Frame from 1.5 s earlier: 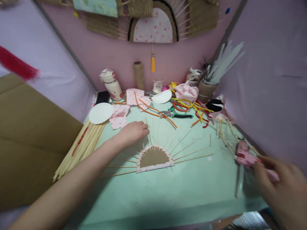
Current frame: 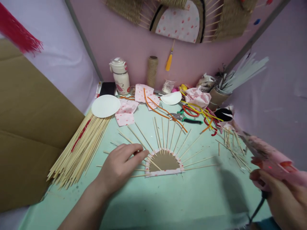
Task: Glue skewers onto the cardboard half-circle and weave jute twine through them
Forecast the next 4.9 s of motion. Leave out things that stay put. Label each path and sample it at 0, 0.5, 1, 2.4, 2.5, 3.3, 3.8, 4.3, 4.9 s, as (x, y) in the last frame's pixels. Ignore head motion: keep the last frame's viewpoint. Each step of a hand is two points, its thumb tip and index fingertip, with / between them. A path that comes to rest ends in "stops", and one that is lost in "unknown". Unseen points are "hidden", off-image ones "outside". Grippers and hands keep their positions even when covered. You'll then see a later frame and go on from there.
pink hot glue gun: (225, 169) (187, 163) (181, 163) outside outside (184, 163) (178, 162) stops
thin bamboo skewer: (142, 153) (140, 151) (138, 151) (255, 142) (218, 131) (144, 147) (145, 151) stops
left hand: (139, 157)/(148, 153) (140, 155)/(145, 153) (140, 154)/(145, 152) (241, 142)/(248, 134) (220, 135)/(222, 132) (142, 152)/(151, 149) (142, 150)/(147, 151) stops

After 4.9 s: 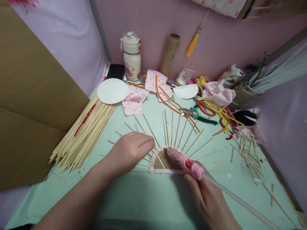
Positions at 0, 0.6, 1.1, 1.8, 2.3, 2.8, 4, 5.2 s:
pink hot glue gun: (187, 165) (190, 172) (202, 178) (261, 176) (267, 183) stops
thin bamboo skewer: (154, 148) (154, 146) (154, 147) (156, 146) (160, 133) (162, 133) hidden (161, 131)
left hand: (150, 145)/(153, 147) (151, 146)/(153, 146) (151, 146)/(154, 147) (152, 146)/(158, 145) (159, 134)/(159, 137) (161, 134)/(160, 137) unknown
right hand: (185, 175)/(179, 153) (187, 180)/(181, 158) (202, 189)/(191, 168) (259, 179)/(263, 171) (197, 171)/(192, 159) (175, 169)/(169, 162) (191, 162)/(182, 148) (170, 159)/(165, 153)

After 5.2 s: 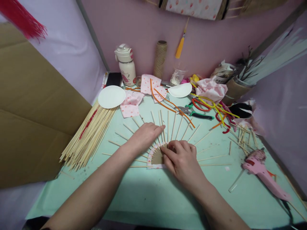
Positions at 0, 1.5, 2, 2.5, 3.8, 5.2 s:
left hand: (159, 135)/(164, 128) (158, 144)/(158, 144) (158, 143)/(157, 145) (158, 143)/(158, 144) (157, 143)/(158, 144) (157, 138)/(160, 136)
right hand: (165, 154)/(161, 149) (165, 153)/(161, 149) (165, 153)/(161, 149) (165, 153)/(161, 149) (165, 154)/(161, 149) (171, 151)/(167, 149)

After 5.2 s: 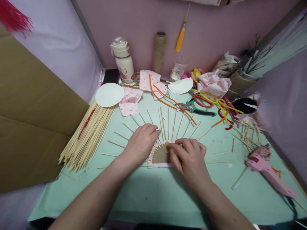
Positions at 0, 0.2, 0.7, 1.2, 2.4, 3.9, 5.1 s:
pink hot glue gun: (266, 169) (266, 169) (266, 169) (267, 169) hidden (182, 153) (191, 163)
thin bamboo skewer: (161, 127) (161, 127) (161, 127) (162, 126) (136, 122) (113, 122) (116, 122)
left hand: (157, 137)/(160, 135) (157, 135)/(160, 135) (159, 125)/(155, 128) (160, 123)/(155, 124) (137, 124)/(138, 128) (115, 122)/(118, 130) (119, 122)/(120, 129)
right hand: (172, 149)/(168, 147) (177, 147)/(173, 145) (233, 165)/(224, 158) (280, 179)/(270, 171) unknown

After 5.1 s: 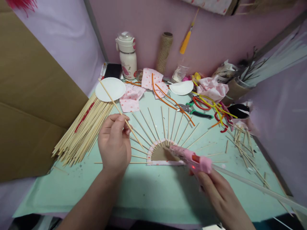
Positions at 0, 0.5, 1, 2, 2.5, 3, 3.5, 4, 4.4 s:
pink hot glue gun: (193, 160) (267, 166) (265, 172) stops
thin bamboo skewer: (122, 115) (148, 120) (160, 130) (159, 126) stops
left hand: (124, 116)/(125, 123) (151, 122)/(150, 125) (165, 126)/(162, 126) (160, 125)/(162, 126) (159, 125)/(162, 126) (159, 126)/(162, 126) (160, 127)/(162, 128) (161, 131)/(161, 133) (158, 137)/(162, 134)
right hand: (198, 172)/(191, 176) (257, 168)/(254, 164) unknown

